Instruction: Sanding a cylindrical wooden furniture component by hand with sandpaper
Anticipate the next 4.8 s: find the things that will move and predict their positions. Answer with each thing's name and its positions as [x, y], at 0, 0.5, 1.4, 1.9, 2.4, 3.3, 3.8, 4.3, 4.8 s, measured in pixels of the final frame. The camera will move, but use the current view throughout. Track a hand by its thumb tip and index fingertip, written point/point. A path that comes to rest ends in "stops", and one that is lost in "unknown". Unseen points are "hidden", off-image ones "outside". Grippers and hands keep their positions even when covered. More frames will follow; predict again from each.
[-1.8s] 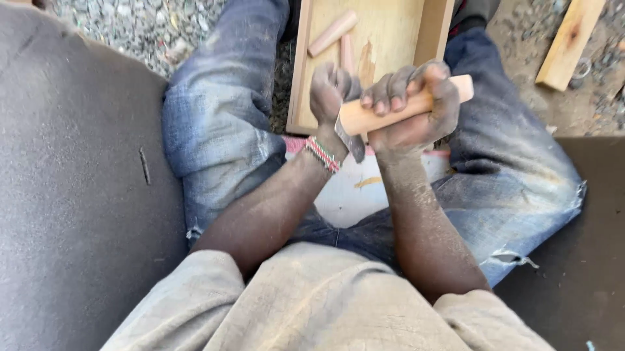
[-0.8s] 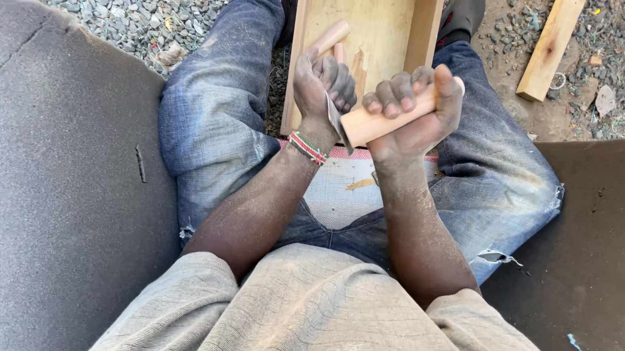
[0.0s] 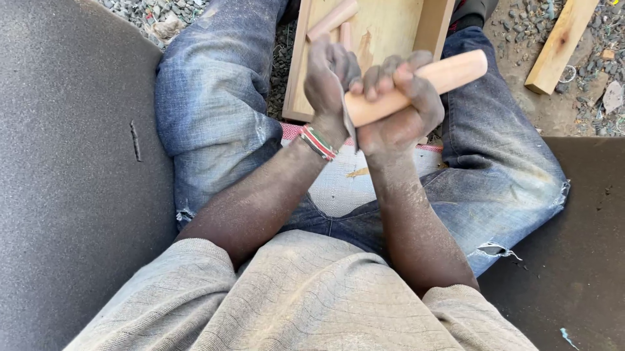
pinkish tapered wooden leg: [416, 86] [408, 94] [401, 95] [395, 104] [391, 86] [376, 57] [420, 67] [414, 96] [436, 79]
gray sandpaper piece: [346, 109] [338, 120] [333, 129] [325, 121] [317, 113] [351, 37] [337, 58] [349, 71] [364, 106]
left hand: [322, 39]/[334, 74] [323, 46]/[330, 73] [312, 63]/[334, 90] [302, 57]/[324, 85] [305, 37]/[326, 69] [341, 2]/outside [348, 35]/outside [340, 37]/[362, 36] [357, 54]/[398, 54]
right hand: [406, 75]/[410, 75] [388, 89]/[392, 85] [379, 94]/[391, 80] [355, 112]/[360, 113] [382, 75]/[390, 79] [345, 82]/[377, 30] [388, 65]/[412, 39] [426, 77]/[416, 79] [454, 60]/[446, 62]

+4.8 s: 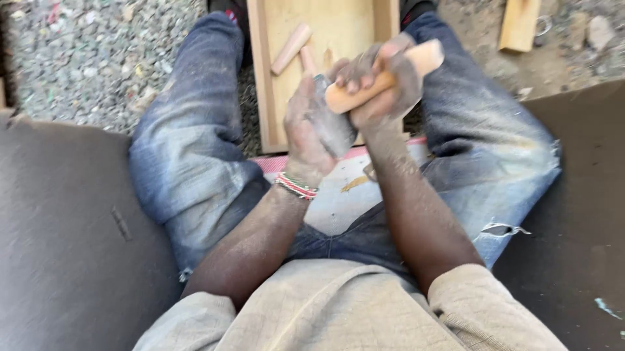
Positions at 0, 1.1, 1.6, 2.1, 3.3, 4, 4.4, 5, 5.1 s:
pinkish tapered wooden leg: [384, 77] [367, 94] [398, 81] [376, 85] [367, 94] [339, 109] [336, 96] stops
gray sandpaper piece: [330, 119] [326, 130] [337, 134] [331, 136] [323, 138] [287, 84] [287, 88] [274, 94] [273, 95]
left hand: [306, 75]/[345, 63] [298, 85]/[324, 97] [319, 82]/[333, 100] [313, 88]/[331, 92] [304, 81]/[313, 103] [277, 54]/[287, 42] [283, 59]/[289, 51] [277, 63]/[280, 61] [270, 61]/[282, 62]
right hand: [394, 54]/[388, 59] [357, 76]/[355, 86] [378, 58]/[361, 84] [365, 64]/[362, 79] [353, 82]/[348, 84] [337, 112]/[352, 94] [352, 81]/[351, 72] [484, 294]/[486, 277] [450, 295]/[471, 281]

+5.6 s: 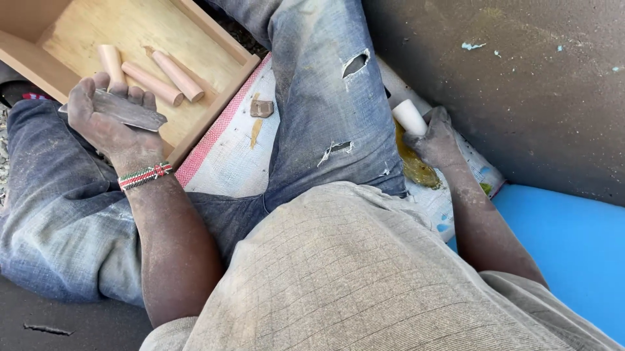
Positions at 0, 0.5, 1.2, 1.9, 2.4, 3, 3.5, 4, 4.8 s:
gray sandpaper piece: [119, 109] [119, 108] [144, 108] [136, 100] [137, 99] [101, 104] [130, 91] [135, 90] [127, 91]
pale cream tapered wooden leg: [414, 123] [399, 111] [172, 106] [157, 124] [185, 106] [167, 109] [177, 113] [166, 127] [170, 118]
left hand: [81, 86]/[95, 75] [55, 81]/[102, 65] [97, 87]/[121, 44] [163, 89]/[179, 98] [141, 73]/[151, 83] [100, 72]/[116, 77] [141, 67]/[153, 78] [151, 78]/[171, 81] [109, 67]/[161, 87]
right hand: [406, 138]/[428, 124] [382, 115]/[397, 103] [214, 123]/[190, 79] [240, 161]/[239, 149] [202, 125]/[188, 101] [206, 125]/[190, 100] [225, 146]/[216, 141] [252, 149]/[241, 161] [233, 144]/[221, 135]

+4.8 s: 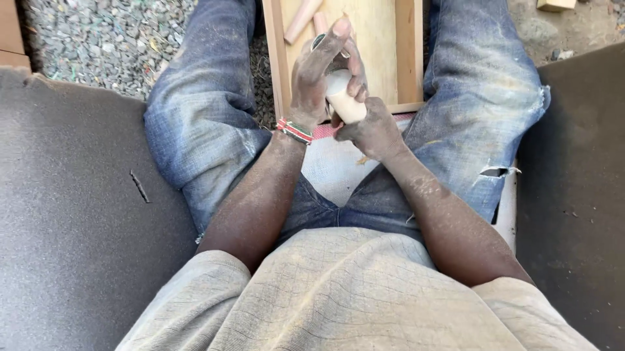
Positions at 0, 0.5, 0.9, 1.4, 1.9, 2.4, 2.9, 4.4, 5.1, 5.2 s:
gray sandpaper piece: [330, 55] [346, 71] [336, 54] [335, 56] [343, 72] [292, 34] [321, 68] [332, 69] [340, 58] [336, 56]
pale cream tapered wooden leg: [348, 104] [353, 121] [348, 99] [353, 102] [352, 123] [398, 69] [350, 87] [344, 120] [356, 106] [359, 101]
left hand: [341, 31]/[352, 70] [343, 56]/[364, 90] [344, 45]/[358, 50] [325, 24]/[350, 56] [339, 51]/[365, 89] [307, 17]/[290, 30] [321, 30]/[346, 22] [345, 67]/[361, 96] [364, 49]/[362, 70] [362, 43]/[367, 75]
right hand: [337, 140]/[335, 126] [359, 166]/[354, 160] [335, 117]/[340, 96] [344, 127]/[348, 111] [354, 164]/[359, 157] [390, 95]/[403, 64] [357, 115]/[360, 84] [341, 166]/[340, 163] [349, 146]/[352, 125] [348, 131]/[353, 114]

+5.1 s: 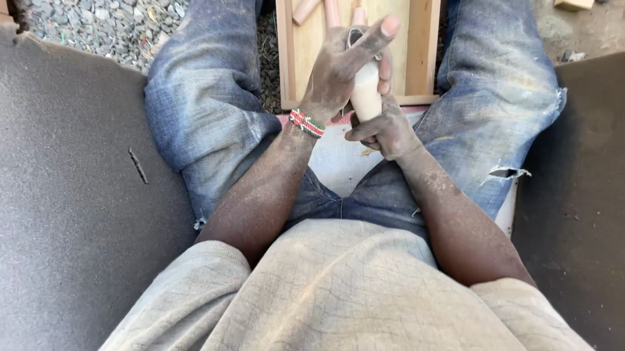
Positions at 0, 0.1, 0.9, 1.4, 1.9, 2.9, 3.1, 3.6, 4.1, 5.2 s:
gray sandpaper piece: [358, 42] [353, 40] [326, 32] [338, 41] [335, 41] [355, 74] [351, 58] [343, 42] [345, 48] [333, 28]
pale cream tapered wooden leg: [366, 96] [369, 91] [352, 85] [354, 106] [353, 98] [358, 123] [356, 111] [356, 76] [354, 106] [359, 79]
left hand: [387, 34]/[378, 57] [385, 28]/[382, 64] [357, 18]/[356, 51] [359, 50]/[373, 58] [360, 39]/[363, 62] [363, 57]/[373, 101] [368, 38]/[371, 83] [337, 21]/[362, 43] [364, 46]/[377, 59] [361, 16]/[365, 43]
right hand: [352, 137]/[357, 116] [351, 121]/[358, 104] [341, 117]/[352, 88] [360, 150]/[354, 148] [343, 144]/[347, 133] [362, 166]/[353, 163] [343, 155]/[331, 136] [359, 100]/[353, 81] [351, 151]/[352, 147] [355, 100]/[359, 79]

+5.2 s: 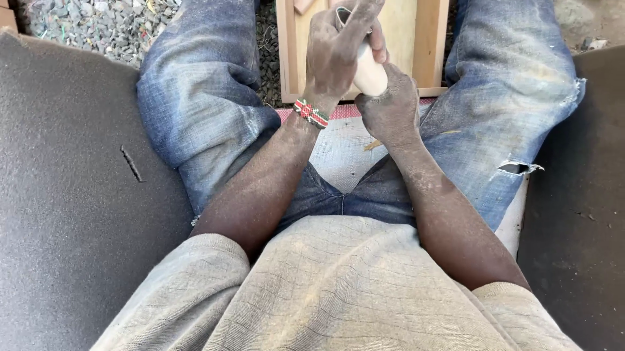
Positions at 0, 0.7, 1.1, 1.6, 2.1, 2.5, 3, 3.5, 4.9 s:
gray sandpaper piece: [345, 20] [347, 38] [352, 32] [333, 24] [345, 25] [363, 37] [324, 33] [355, 26] [371, 60]
pale cream tapered wooden leg: [369, 74] [362, 84] [367, 91] [360, 79] [357, 88] [372, 79] [370, 81] [369, 80] outside
left hand: [376, 8]/[378, 37] [373, 41]/[380, 56] [384, 27]/[375, 60] [360, 15]/[364, 33] [378, 26]/[373, 50] [390, 29]/[389, 34] outside/[330, 11] outside outside
right hand: [364, 96]/[368, 74] [350, 117]/[361, 94] [349, 119]/[356, 105] [358, 102]/[360, 66] [342, 124]/[339, 112] [364, 94]/[377, 68] [369, 116]/[392, 57] [394, 63]/[394, 39] outside

